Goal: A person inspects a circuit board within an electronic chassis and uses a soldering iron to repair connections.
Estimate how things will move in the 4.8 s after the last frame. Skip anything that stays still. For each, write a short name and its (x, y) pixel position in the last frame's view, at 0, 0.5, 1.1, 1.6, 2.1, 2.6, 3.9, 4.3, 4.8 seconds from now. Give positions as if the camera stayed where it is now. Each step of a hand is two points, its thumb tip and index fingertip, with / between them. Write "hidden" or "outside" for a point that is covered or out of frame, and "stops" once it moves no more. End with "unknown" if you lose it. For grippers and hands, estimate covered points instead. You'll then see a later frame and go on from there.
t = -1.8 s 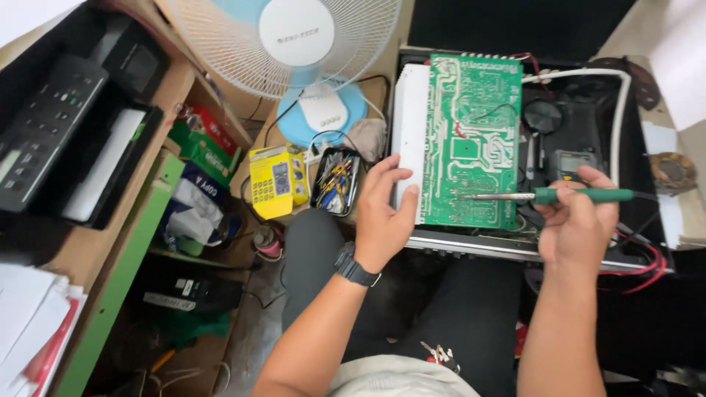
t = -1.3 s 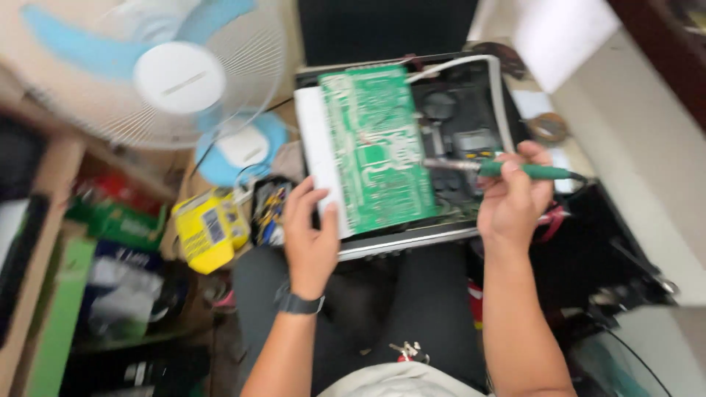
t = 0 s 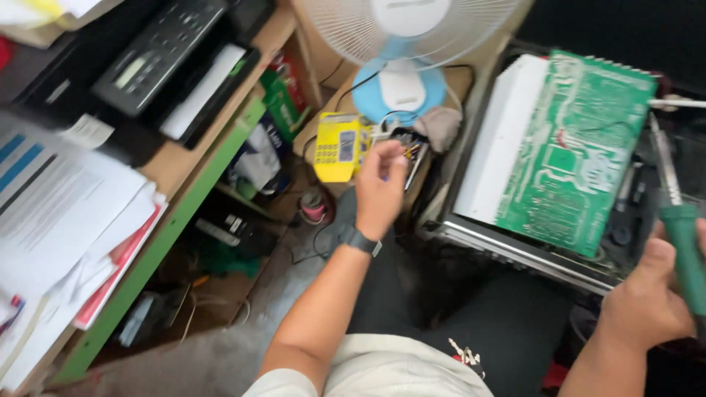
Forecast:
green-handled soldering iron: (678, 218) (672, 201) (647, 208) (666, 213) (656, 193) outside outside outside outside
left hand: (400, 159)/(399, 146) (389, 183)/(389, 173) (389, 185)/(393, 175) (388, 187)/(389, 180) (399, 198)/(399, 192) (456, 198)/(461, 188) (507, 192)/(493, 150) (506, 192)/(491, 151) (510, 192)/(497, 149)
right hand: (663, 242)/(696, 235) (679, 232)/(673, 231) (661, 227)/(677, 217) (684, 228)/(696, 221) (650, 240)/(679, 206) outside outside outside outside

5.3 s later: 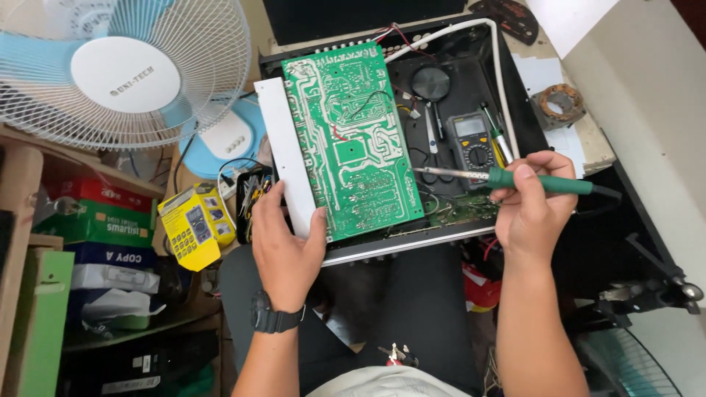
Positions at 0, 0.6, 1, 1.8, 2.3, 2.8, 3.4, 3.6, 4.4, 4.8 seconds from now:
green-handled soldering iron: (501, 179) (494, 184) (493, 183) (493, 184) (439, 169) (439, 173) stops
left hand: (318, 210)/(279, 182) (297, 212)/(274, 190) stops
right hand: (523, 166)/(533, 160) (515, 169)/(526, 162) (514, 170)/(525, 161) (514, 169)/(524, 162) (460, 156)/(471, 146) (455, 157)/(468, 142) (455, 157)/(466, 144) stops

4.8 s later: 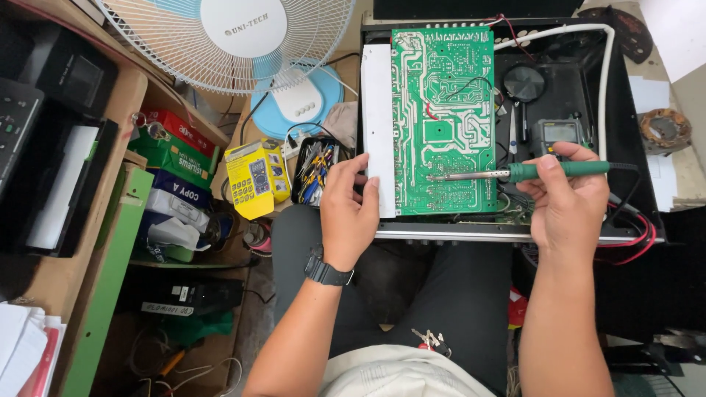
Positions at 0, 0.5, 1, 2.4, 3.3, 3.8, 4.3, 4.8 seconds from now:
green-handled soldering iron: (520, 172) (519, 170) (519, 167) (490, 154) (490, 155) (489, 157) (563, 149) (657, 183)
left hand: (373, 181)/(368, 157) (372, 180)/(367, 156) (372, 179)/(368, 156) (371, 179)/(369, 155) (372, 179)/(369, 156) (371, 180)/(369, 157) (367, 185)/(364, 162) (419, 176)/(421, 167)
right hand: (545, 156)/(557, 147) (546, 155)/(557, 146) (545, 156)/(556, 149) (513, 144)/(524, 138) (509, 149)/(522, 138) (505, 155)/(520, 140) (591, 154)/(601, 148) (669, 205)/(681, 195)

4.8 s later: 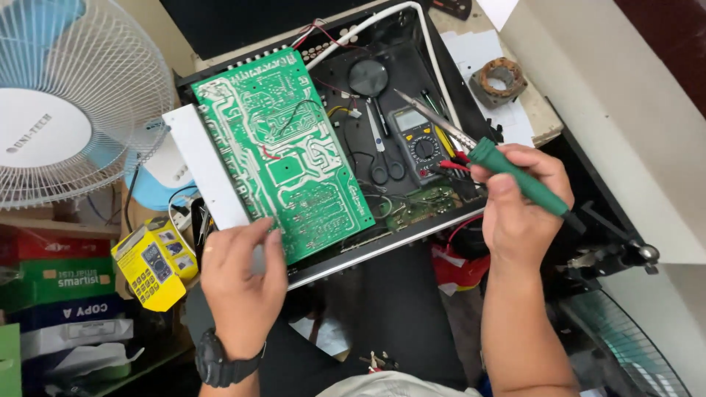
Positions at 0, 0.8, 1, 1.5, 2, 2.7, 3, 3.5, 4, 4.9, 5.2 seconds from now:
green-handled soldering iron: (488, 156) (535, 145) (540, 149) (552, 150) (545, 151) (549, 150) (552, 151) (563, 152) (540, 143) (354, 197) (345, 207)
left hand: (273, 232)/(270, 223) (397, 181)/(391, 192) (395, 184)/(390, 195) (395, 186)/(392, 201) (395, 183)/(390, 197) (390, 177)/(383, 190) (392, 180)/(386, 193) (410, 171)/(409, 175) (452, 189)/(438, 198) (302, 228)/(284, 214) (288, 240)/(276, 222)
right hand: (502, 176)/(512, 158) (543, 163)/(559, 159) (549, 167)/(566, 163) (559, 168)/(577, 163) (554, 169)/(571, 163) (557, 169)/(575, 164) (559, 170)/(577, 166) (568, 170)/(586, 168) (539, 174)/(549, 154) (335, 235)/(348, 217) (331, 240)/(344, 226)

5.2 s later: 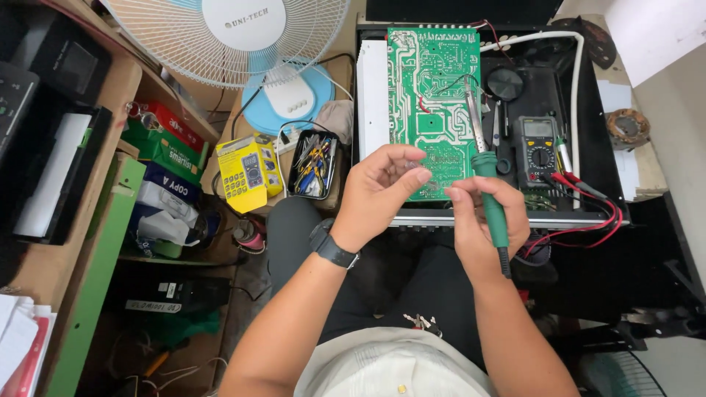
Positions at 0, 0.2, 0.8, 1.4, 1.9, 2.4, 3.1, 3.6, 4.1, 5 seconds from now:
green-handled soldering iron: (485, 163) (490, 164) (488, 170) (520, 162) (535, 166) (519, 166) (509, 169) stops
thin solder wire: (437, 184) (436, 185) (427, 197) (375, 159) (399, 157) (392, 155) (404, 158) stops
left hand: (426, 172)/(420, 155) (419, 179)/(412, 171) (416, 205)/(415, 184) (363, 163)/(365, 167) (386, 162)/(382, 169) (376, 163)/(382, 164) (389, 167)/(393, 168) stops
right hand: (456, 188)/(477, 178) (457, 188)/(480, 179) (460, 196)/(479, 190) (526, 186)/(527, 179) (555, 169)/(550, 164) (543, 162)/(532, 169) (530, 165)/(521, 169) (527, 165)/(518, 169) stops

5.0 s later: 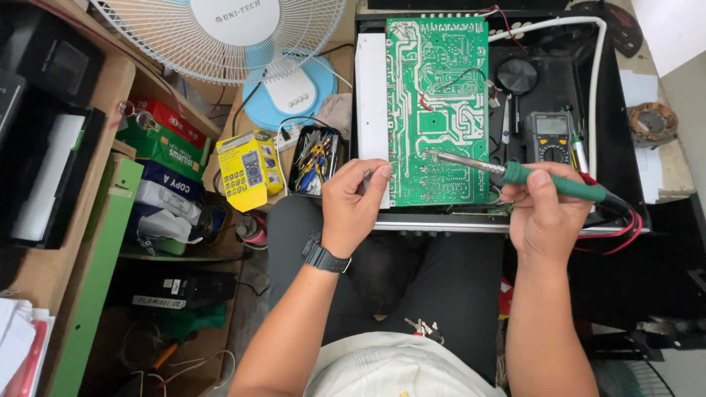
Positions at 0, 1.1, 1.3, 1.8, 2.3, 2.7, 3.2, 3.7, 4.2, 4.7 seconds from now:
right hand: (535, 172)/(530, 170) (524, 182)/(523, 172) (524, 183)/(523, 173) (524, 181)/(522, 173) (521, 183)/(523, 175) (522, 182)/(524, 174) (521, 181)/(523, 175) (520, 181)/(522, 174) (520, 181)/(522, 174) (529, 184)/(528, 175)

